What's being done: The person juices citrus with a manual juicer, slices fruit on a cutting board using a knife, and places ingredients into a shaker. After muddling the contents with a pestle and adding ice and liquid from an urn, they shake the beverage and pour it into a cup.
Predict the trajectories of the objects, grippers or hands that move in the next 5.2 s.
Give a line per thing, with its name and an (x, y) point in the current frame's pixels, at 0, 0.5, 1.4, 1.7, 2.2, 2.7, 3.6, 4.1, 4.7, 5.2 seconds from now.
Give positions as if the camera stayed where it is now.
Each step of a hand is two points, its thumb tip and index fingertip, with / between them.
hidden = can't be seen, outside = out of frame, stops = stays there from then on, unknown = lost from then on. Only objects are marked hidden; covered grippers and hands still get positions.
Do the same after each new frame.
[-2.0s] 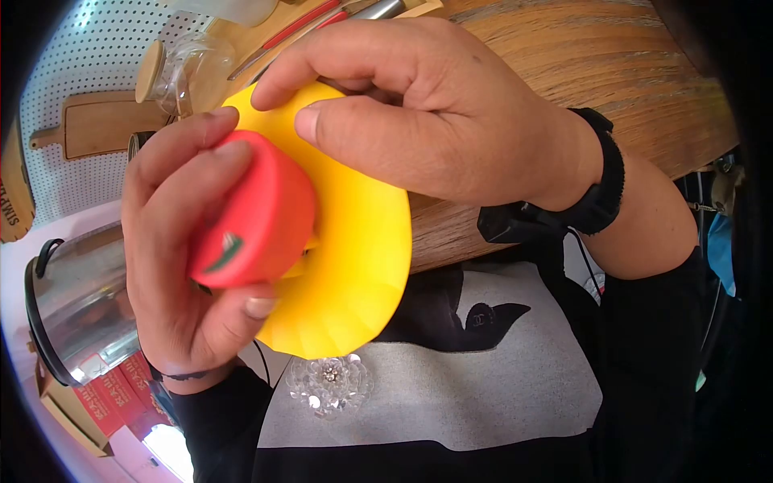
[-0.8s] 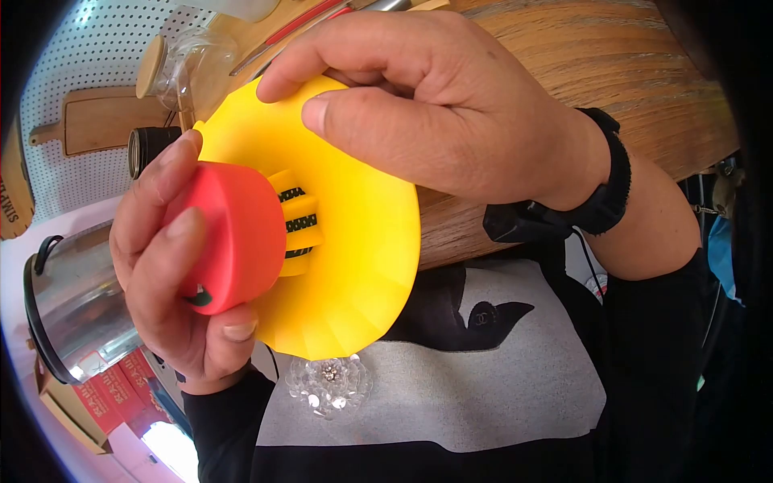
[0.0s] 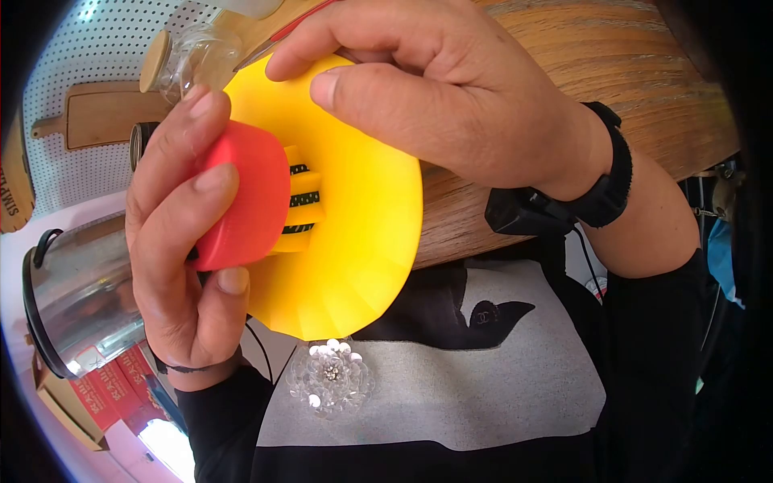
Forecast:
red toy fruit half: (239, 196) (258, 187) (251, 194) (190, 219) (199, 249) (216, 231) (238, 218) (232, 255) (218, 231) (233, 249)
yellow manual juicer: (312, 198) (322, 198) (312, 201) (274, 217) (299, 210) (254, 220) (280, 214) (284, 230) (297, 213) (292, 218)
left hand: (252, 280)/(227, 160) (268, 307)/(236, 137) (271, 293)/(253, 166) (265, 320)/(136, 127) (227, 169)/(231, 86) (191, 166)/(212, 51) (233, 159)/(245, 73) (233, 173)/(250, 83) (232, 158)/(258, 87) (227, 160)/(248, 84)
right hand: (325, 80)/(275, 75) (362, 113)/(291, 99) (333, 104)/(287, 81) (314, 115)/(251, 31) (257, 290)/(158, 213) (299, 277)/(195, 264) (290, 254)/(232, 265) (294, 292)/(212, 236) (274, 326)/(221, 173) (296, 301)/(215, 207)

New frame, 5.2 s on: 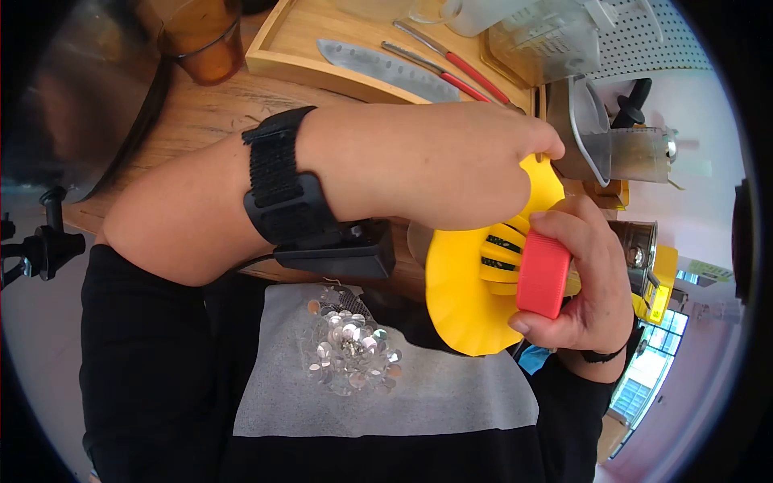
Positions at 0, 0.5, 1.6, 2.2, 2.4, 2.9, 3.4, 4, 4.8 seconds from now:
red toy fruit half: (543, 274) (551, 261) (539, 257) (536, 257) (563, 264) (547, 255) (536, 268) (547, 271) (552, 264)
yellow manual juicer: (498, 254) (520, 260) (511, 262) (511, 259) (511, 251) (505, 255) (510, 252) stops
left hand: (514, 182)/(544, 161) (490, 315)/(532, 153) (427, 338)/(496, 162) (419, 333)/(497, 157) (428, 328)/(490, 146) (416, 325)/(485, 151) (417, 328)/(494, 161) (434, 329)/(512, 166) (425, 319)/(508, 171)
right hand: (512, 317)/(530, 226) (521, 310)/(545, 226) (507, 298)/(542, 213) (503, 304)/(526, 228) (534, 306)/(556, 236) (514, 290)/(554, 210) (508, 309)/(535, 225) (521, 312)/(545, 225) (520, 320)/(548, 219)

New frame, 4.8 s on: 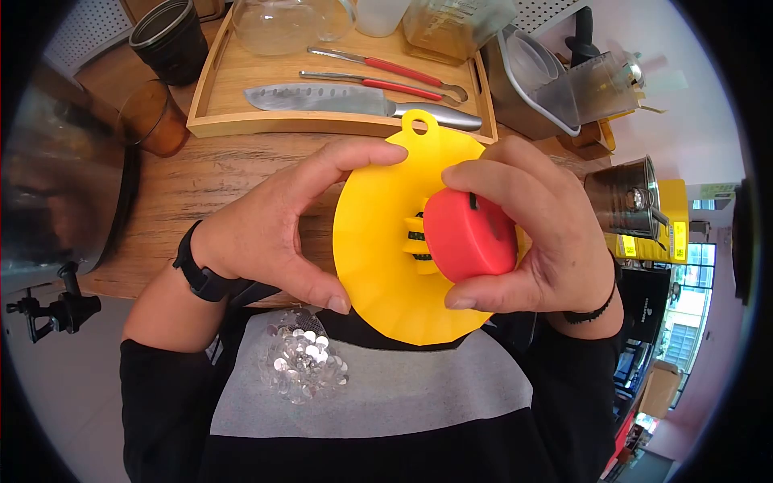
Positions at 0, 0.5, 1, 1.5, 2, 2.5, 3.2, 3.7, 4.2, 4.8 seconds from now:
right hand: (454, 303)/(450, 190) (458, 298)/(444, 196) (471, 299)/(447, 224) (477, 292)/(456, 212) (463, 288)/(452, 184) (445, 295)/(451, 181) (455, 306)/(450, 183) (446, 293)/(448, 184) (457, 299)/(446, 204) (466, 293)/(454, 209)

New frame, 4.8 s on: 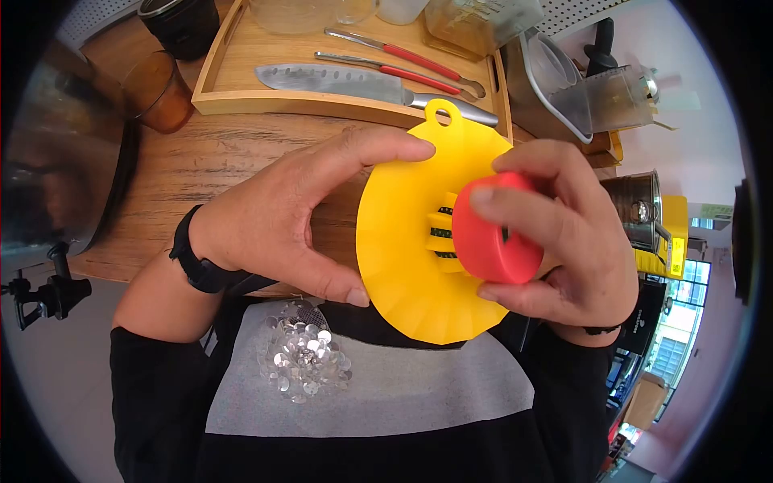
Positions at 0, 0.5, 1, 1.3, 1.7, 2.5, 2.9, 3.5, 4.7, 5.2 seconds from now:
red toy fruit half: (498, 229) (500, 235) (499, 227) (496, 243) (501, 234) (495, 241) (497, 239) (499, 237) (499, 236) (500, 273)
yellow manual juicer: (440, 229) (440, 228) (440, 230) (438, 232) (439, 233) (435, 236) (435, 235) (437, 236) (436, 248) (439, 292)
left hand: (358, 323)/(428, 158) (357, 318)/(425, 156) (357, 321)/(426, 156) (356, 322)/(424, 156) (355, 324)/(426, 160) (353, 320)/(421, 161) (352, 322)/(422, 158) (352, 323)/(422, 159) (346, 333)/(417, 155) (244, 183)/(279, 46)
right hand: (483, 295)/(483, 209) (487, 307)/(489, 210) (473, 297)/(484, 180) (482, 306)/(478, 216) (483, 307)/(489, 193) (487, 293)/(470, 230) (464, 300)/(468, 188) (465, 308)/(477, 180) (458, 300)/(475, 160) (459, 310)/(482, 191)

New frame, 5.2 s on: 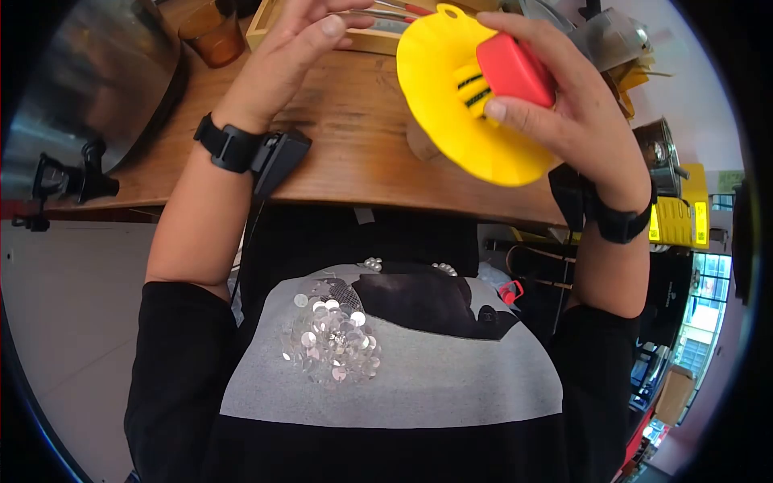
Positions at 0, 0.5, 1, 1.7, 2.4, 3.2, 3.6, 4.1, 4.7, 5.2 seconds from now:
red toy fruit half: (516, 71) (520, 83) (526, 94) (522, 94) (510, 88) (510, 84) (505, 76) (505, 73) (506, 67) (506, 74)
yellow manual juicer: (476, 99) (481, 96) (488, 104) (477, 100) (466, 100) (483, 78) (472, 82) (472, 89) stops
left hand: (335, 13)/outside (257, 110)/(259, 68) (265, 126)/(263, 78) (424, 172)/(455, 99) (457, 132)/(481, 103) (441, 95)/(486, 5) (430, 91)/(489, 31) (431, 93)/(488, 50) (434, 92)/(485, 49) (439, 94)/(485, 42)
right hand: (495, 107)/(485, 21) (490, 116)/(499, 31) (506, 126)/(506, 46) (513, 142)/(495, 55) (506, 147)/(472, 59) (506, 140)/(468, 55) (503, 132)/(463, 51) (508, 131)/(469, 50) (509, 126)/(474, 49) (505, 128)/(481, 51)

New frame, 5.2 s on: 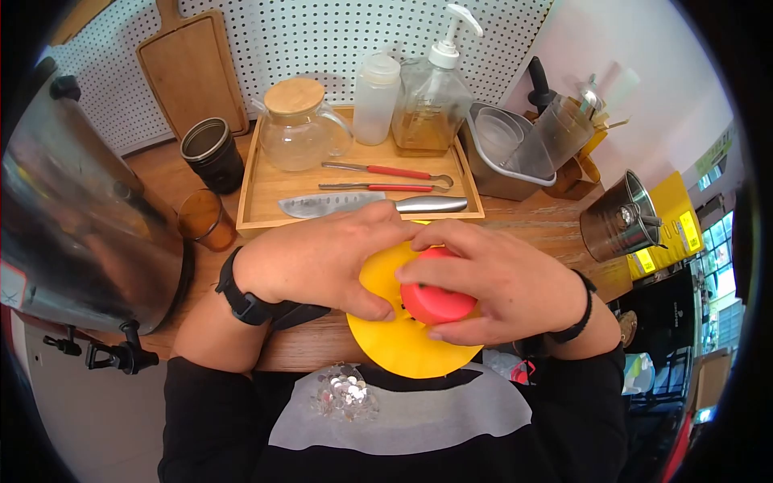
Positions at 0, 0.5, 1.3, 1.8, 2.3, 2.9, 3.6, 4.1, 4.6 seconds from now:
red toy fruit half: (438, 286) (432, 290) (439, 291) (437, 286) (438, 283) (435, 294) (438, 302) (439, 298) (440, 288)
left hand: (385, 312)/(424, 236) (386, 310)/(425, 234) (380, 298)/(427, 229) (378, 291)/(428, 224) (382, 286)/(423, 225) (376, 274)/(427, 222) (381, 271)/(426, 220) stops
right hand: (442, 332)/(412, 277) (429, 331)/(406, 266) (453, 336)/(407, 291) (443, 332)/(417, 272) (439, 327)/(409, 270) (437, 342)/(398, 281) (454, 339)/(416, 317) (454, 332)/(413, 304) (443, 329)/(411, 283)

